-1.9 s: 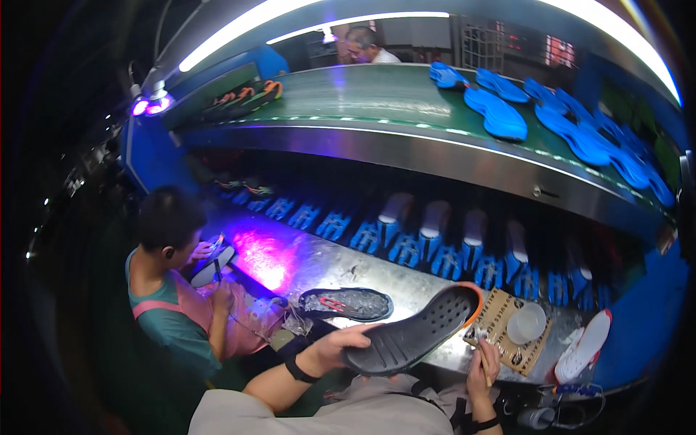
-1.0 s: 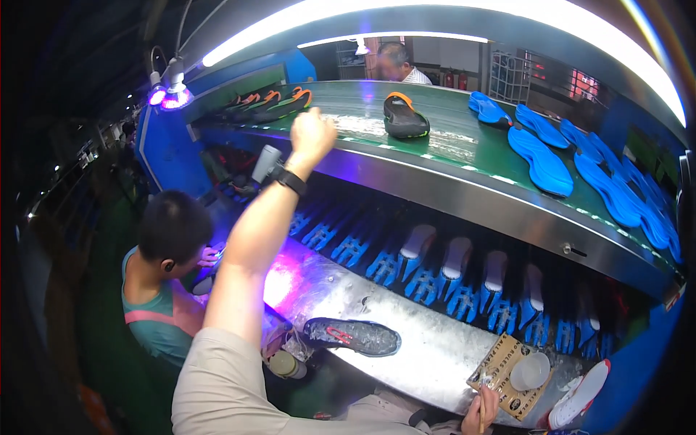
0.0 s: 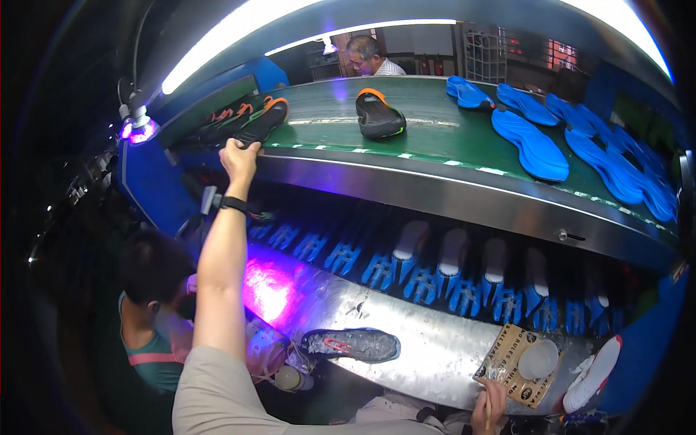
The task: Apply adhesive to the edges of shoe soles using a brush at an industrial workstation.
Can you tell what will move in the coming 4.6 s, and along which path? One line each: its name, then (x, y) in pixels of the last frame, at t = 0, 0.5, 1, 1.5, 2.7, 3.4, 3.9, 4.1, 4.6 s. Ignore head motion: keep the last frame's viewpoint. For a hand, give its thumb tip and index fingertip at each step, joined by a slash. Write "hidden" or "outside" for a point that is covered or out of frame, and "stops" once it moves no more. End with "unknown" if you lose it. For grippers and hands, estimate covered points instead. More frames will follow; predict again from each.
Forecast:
wooden-handled glue brush: (487, 402) (488, 395) (493, 396) (517, 393) (522, 397) (485, 408) (475, 418) (468, 422) outside
black sole with orange heel: (260, 122) (326, 218) (412, 414) (431, 401) (431, 386) (431, 387) (427, 383) (425, 380) (418, 374)
left hand: (259, 144)/(243, 148) (268, 214)/(250, 199) (422, 388)/(442, 379) (411, 421)/(436, 398) (408, 428)/(433, 379) (404, 432)/(432, 381) (403, 429)/(426, 374) (405, 426)/(423, 371) (401, 422)/(416, 364)
right hand: (483, 393)/(485, 382) (485, 391)/(488, 379) (489, 389)/(493, 378) (508, 387)/(510, 379) (508, 391)/(508, 384) (470, 408)/(469, 402) (457, 418)/(457, 412) (450, 421)/(450, 416) (428, 431)/(434, 423)

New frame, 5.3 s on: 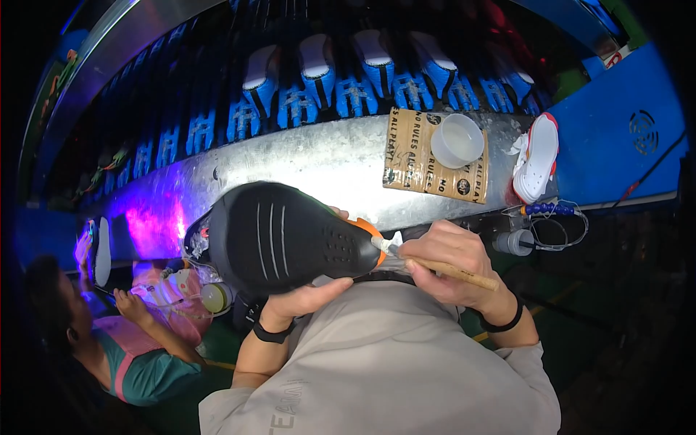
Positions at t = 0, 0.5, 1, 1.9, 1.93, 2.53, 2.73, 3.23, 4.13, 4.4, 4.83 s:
wooden-handled glue brush: (435, 264) (432, 266) (438, 239) (426, 238) (425, 238) (429, 250) (432, 254) (435, 244) (397, 194) (395, 199) (391, 196)
black sole with orange heel: (296, 238) (322, 310) (301, 222) (312, 211) (311, 211) (304, 209) (291, 224) (290, 257) (255, 209) (243, 203) (271, 196)
left hand: (351, 284)/(335, 218) (351, 261)/(346, 235) (342, 290)/(328, 230) (327, 281)/(333, 230) (326, 280)/(332, 229) (328, 288)/(325, 230) (338, 296)/(328, 236) (335, 279)/(328, 234) (238, 237)/(280, 222) (222, 234)/(266, 217) (249, 221)/(292, 213)
right hand: (410, 264)/(405, 253) (406, 266)/(405, 259) (412, 246)/(409, 238) (401, 250)/(395, 244) (400, 247)/(394, 241) (404, 259)/(398, 254) (408, 262)/(403, 256) (418, 243)/(409, 235) (383, 191)/(378, 174) stops

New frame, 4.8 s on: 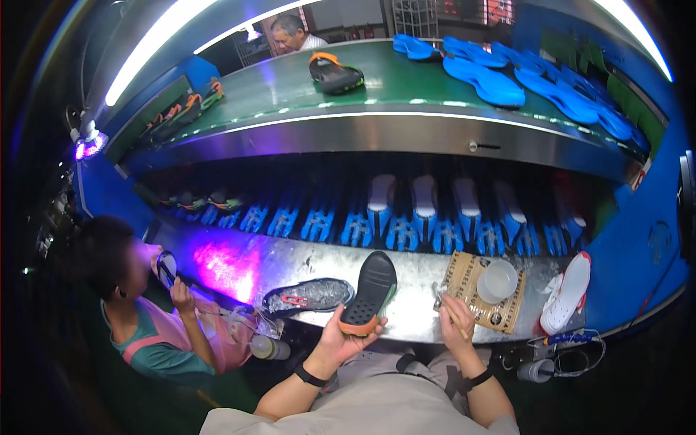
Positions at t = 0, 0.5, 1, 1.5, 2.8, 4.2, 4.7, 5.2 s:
wooden-handled glue brush: (451, 314) (447, 312) (447, 313) (446, 313) (452, 316) (450, 322) (443, 316) (518, 288)
black sole with orange heel: (335, 74) (335, 74) (335, 74) (339, 53) (333, 50) stops
black sole with orange heel: (369, 293) (370, 290) (381, 297) (381, 297) (370, 229) (275, 89) stops
black sole with orange heel: (196, 107) (196, 107) (196, 107) (196, 107) (196, 107) (202, 108) (233, 196) (365, 336)
left hand: (340, 305)/(376, 309) (341, 307)/(368, 312) (311, 197)/(304, 184) (355, 79)/(342, 72) (353, 301)/(328, 261) (188, 118)/(181, 126) (177, 188)/(179, 181) (331, 339)/(381, 322)
right hand: (445, 309)/(445, 298) (443, 310)/(444, 298) (441, 311)/(442, 298) (440, 312)/(442, 298) (443, 309)/(442, 298) (443, 314)/(441, 303) (436, 311)/(436, 298) (505, 284)/(505, 279)

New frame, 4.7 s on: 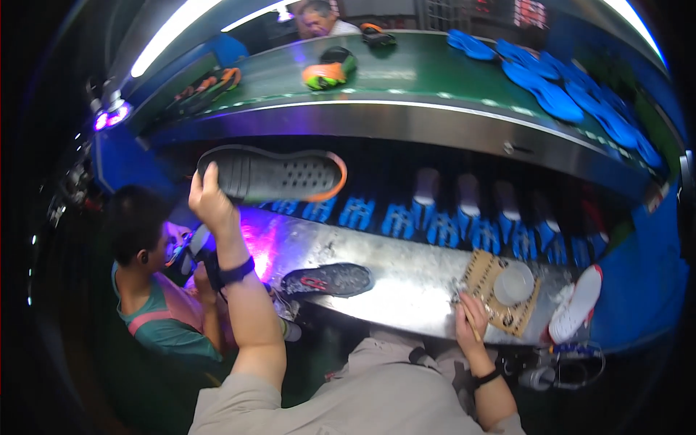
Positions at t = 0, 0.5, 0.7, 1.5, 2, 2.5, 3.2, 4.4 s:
wooden-handled glue brush: (468, 313) (541, 294) (535, 283) (486, 333) (471, 337) (467, 343) (458, 343) (441, 376)
black sole with orange heel: (272, 176) (400, 330) (400, 330) (384, 296) (372, 317) (374, 347) (381, 353) (375, 340)
left hand: (210, 163)/(213, 156) (368, 330)/(415, 316) (373, 363)/(416, 337) (393, 342)/(406, 305) (401, 349)/(407, 303) (398, 331)/(393, 313) (392, 339)/(387, 326) (386, 326)/(382, 314)
right hand: (462, 308)/(463, 296) (530, 288)/(530, 284) (526, 281)/(527, 282) (467, 335)/(465, 329) (456, 336)/(455, 330) (452, 339)/(451, 333) (442, 339)/(441, 330) (416, 373)/(417, 369)

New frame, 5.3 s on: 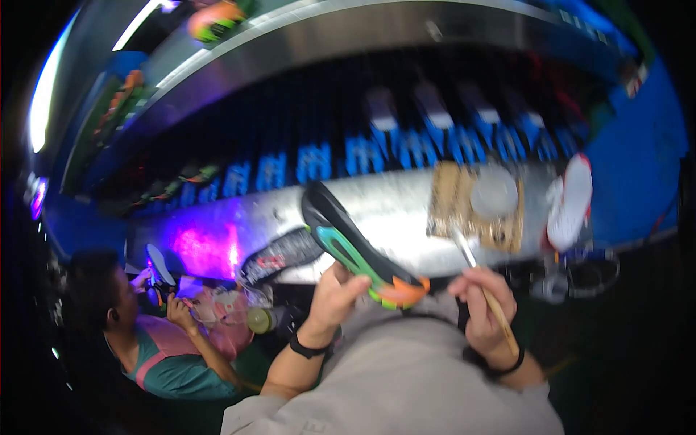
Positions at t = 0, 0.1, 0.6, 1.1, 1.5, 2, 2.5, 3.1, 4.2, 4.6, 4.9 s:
wooden-handled glue brush: (484, 288) (491, 280) (471, 260) (451, 261) (436, 258) (434, 259) (442, 255) (488, 262) (520, 199) (468, 271) (444, 284)
black sole with orange heel: (361, 250) (354, 238) (309, 223) (151, 29) (174, 38) stops
black sole with orange heel: (122, 103) (122, 103) (122, 103) (122, 103) (122, 103) (115, 110) (178, 130) (353, 263) (379, 286) (322, 269) (334, 302)
left hand: (366, 279)/(370, 252) (337, 256)/(365, 239) (254, 266)/(308, 245) (114, 65)/(146, 32) (131, 93)/(114, 98) (121, 130)/(110, 143) (146, 217)/(142, 196) (302, 272)/(291, 222) (355, 348)/(383, 285) (369, 305)/(355, 250) (373, 306)/(382, 279)
right hand: (469, 286)/(466, 272) (476, 277)/(472, 264) (457, 253)/(454, 242) (444, 260)/(439, 251) (432, 255)/(429, 245) (428, 255)/(424, 245) (432, 248)/(427, 237) (476, 254)/(475, 233) (504, 196)/(505, 192) (450, 271)/(447, 262) (425, 285)/(420, 276)

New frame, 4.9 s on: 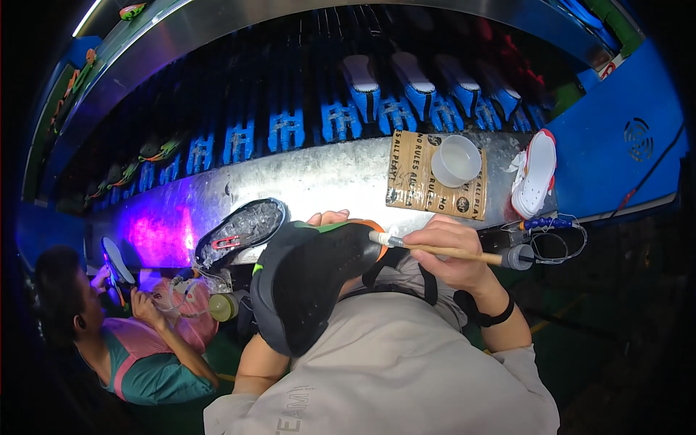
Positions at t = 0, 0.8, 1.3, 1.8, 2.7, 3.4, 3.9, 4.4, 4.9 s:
wooden-handled glue brush: (435, 248) (429, 249) (419, 242) (415, 218) (423, 257) (424, 235) (396, 208) (400, 207) (402, 204)
black sole with orange heel: (315, 277) (317, 217) (337, 220) (339, 230) (323, 216) (315, 218) (272, 209) (246, 190) (112, 30)
left hand: (358, 278)/(367, 247) (355, 286)/(344, 227) (339, 277)/(339, 215) (335, 289)/(342, 226) (329, 276)/(323, 214) (307, 267)/(319, 219) (241, 248)/(280, 218) (214, 230)/(278, 209) (105, 64)/(136, 41)
right hand: (414, 251)/(409, 241) (409, 252)/(405, 247) (398, 248)/(395, 242) (393, 224)/(389, 217) (398, 263)/(395, 258) (398, 236)/(395, 225) (386, 203)/(383, 187) stops

